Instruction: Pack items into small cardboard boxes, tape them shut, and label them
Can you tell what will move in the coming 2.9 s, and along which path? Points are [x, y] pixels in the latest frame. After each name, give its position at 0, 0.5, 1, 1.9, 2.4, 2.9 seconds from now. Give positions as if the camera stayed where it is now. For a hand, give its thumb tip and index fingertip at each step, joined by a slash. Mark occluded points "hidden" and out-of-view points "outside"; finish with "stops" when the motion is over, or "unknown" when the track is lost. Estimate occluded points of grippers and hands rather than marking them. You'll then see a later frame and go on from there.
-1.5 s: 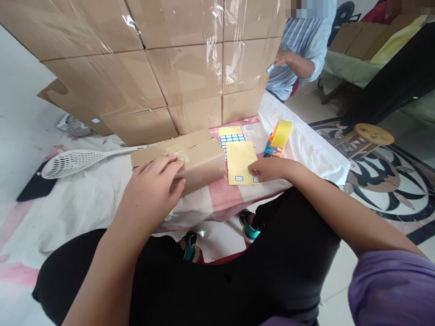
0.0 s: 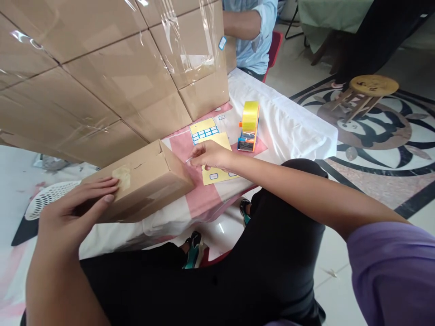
right hand: [189, 168]/[191, 162] [190, 163]/[189, 163] [192, 159]/[186, 163] [194, 160]/[181, 157] [190, 164]/[178, 158] [184, 166]/[190, 153]

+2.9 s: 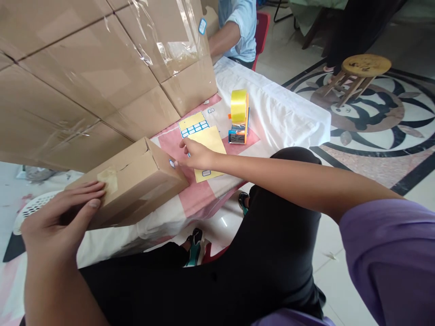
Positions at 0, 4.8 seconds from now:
small cardboard box: [128, 184] [242, 51]
small blue-bordered label sticker: [172, 163] [257, 69]

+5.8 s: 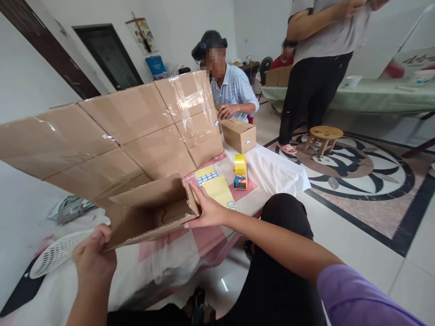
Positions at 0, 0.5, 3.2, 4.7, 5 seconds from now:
small cardboard box: [148, 213] [142, 221] [143, 226] [134, 234] [130, 234]
white printed packet: hidden hidden [80, 186] [147, 228] [144, 226]
left hand: [98, 228]/[95, 254] [86, 234]/[85, 258] [35, 192]/[42, 210] [126, 234]/[134, 242] [74, 231]/[84, 235]
right hand: [184, 232]/[189, 181] [184, 237]/[182, 189] [191, 234]/[182, 203] [183, 227]/[175, 202] [185, 224]/[175, 199]

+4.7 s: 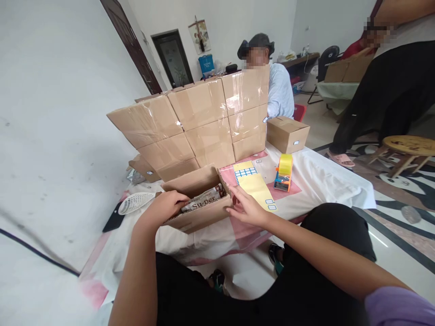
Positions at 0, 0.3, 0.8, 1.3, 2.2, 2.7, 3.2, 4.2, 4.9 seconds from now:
small cardboard box: [196, 201] [195, 200] [201, 197] [204, 200] [208, 202] [211, 202] [209, 201] [206, 199] [206, 199]
orange and blue tape dispenser with yellow roll: [283, 172] [283, 172] [283, 172] [283, 172] [283, 172] [282, 172] [278, 173] [253, 194] [246, 195]
left hand: [186, 201]/[189, 209] [158, 188]/[160, 193] [180, 201]/[181, 195] [184, 203]/[165, 182] [205, 202]/[201, 197] [213, 205]/[210, 193] [214, 204]/[208, 191] [250, 226]/[245, 207] [246, 221]/[249, 219]
right hand: [228, 209]/[225, 185] [230, 207]/[227, 182] [229, 199]/[225, 200] [229, 190]/[223, 164] [238, 185]/[231, 176] [284, 159]/[288, 160] [276, 161]/[277, 164] [268, 173]/[251, 190] [260, 176]/[256, 194]

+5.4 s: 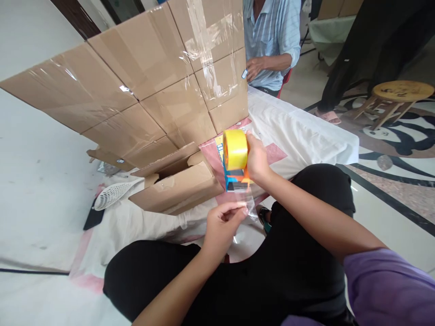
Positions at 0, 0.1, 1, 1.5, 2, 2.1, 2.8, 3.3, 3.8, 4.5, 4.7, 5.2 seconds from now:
orange and blue tape dispenser with yellow roll: [236, 159] [243, 155] [241, 154] [241, 156] [243, 156] [244, 153] [236, 172] [236, 175] [235, 178] stops
strip of clear tape: [245, 201] [248, 202] [241, 206] [241, 205] [241, 200] [242, 199] [239, 207] [236, 213] [234, 216] stops
left hand: [248, 208]/[246, 204] [251, 211]/[250, 208] [244, 209]/[241, 210] [244, 207]/[241, 209] [243, 205]/[240, 207] [243, 205]/[240, 207] [238, 202]/[237, 204] [238, 205]/[234, 214] [235, 205]/[229, 218] [235, 207]/[229, 216] [234, 207]/[228, 215] [226, 204]/[223, 221]
right hand: [251, 124]/[237, 146] [257, 118]/[239, 139] [230, 138]/[234, 144] [234, 133]/[233, 145] [236, 131]/[238, 147] [237, 131]/[238, 144] [228, 138]/[229, 156] [235, 135]/[228, 153] [234, 138]/[228, 156] [238, 142]/[229, 159] stops

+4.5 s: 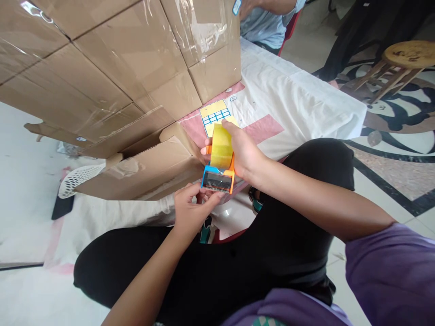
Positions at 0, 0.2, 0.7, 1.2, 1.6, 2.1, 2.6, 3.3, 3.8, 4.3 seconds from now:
orange and blue tape dispenser with yellow roll: [221, 158] [221, 157] [222, 158] [221, 158] [223, 155] [226, 146] [227, 130] [225, 147] [273, 97] [255, 101]
strip of clear tape: [217, 203] [217, 203] [219, 204] [215, 204] [216, 204] [213, 199] [213, 196] [217, 191] [219, 188] [200, 184]
left hand: [221, 192]/[214, 201] [220, 191]/[213, 201] [210, 189]/[207, 208] [209, 189]/[209, 207] [219, 191]/[212, 206] [217, 188]/[206, 206] [215, 184]/[205, 200] [225, 193]/[220, 200] [215, 186]/[218, 189] [196, 183]/[200, 181]
right hand: [225, 107]/[214, 133] [226, 106]/[216, 131] [224, 108]/[214, 134] [227, 109]/[216, 133] [226, 99]/[216, 130] [233, 95]/[221, 119] [242, 78]/[224, 112] [229, 89]/[218, 117] [272, 56]/[273, 69] [239, 59]/[244, 67]

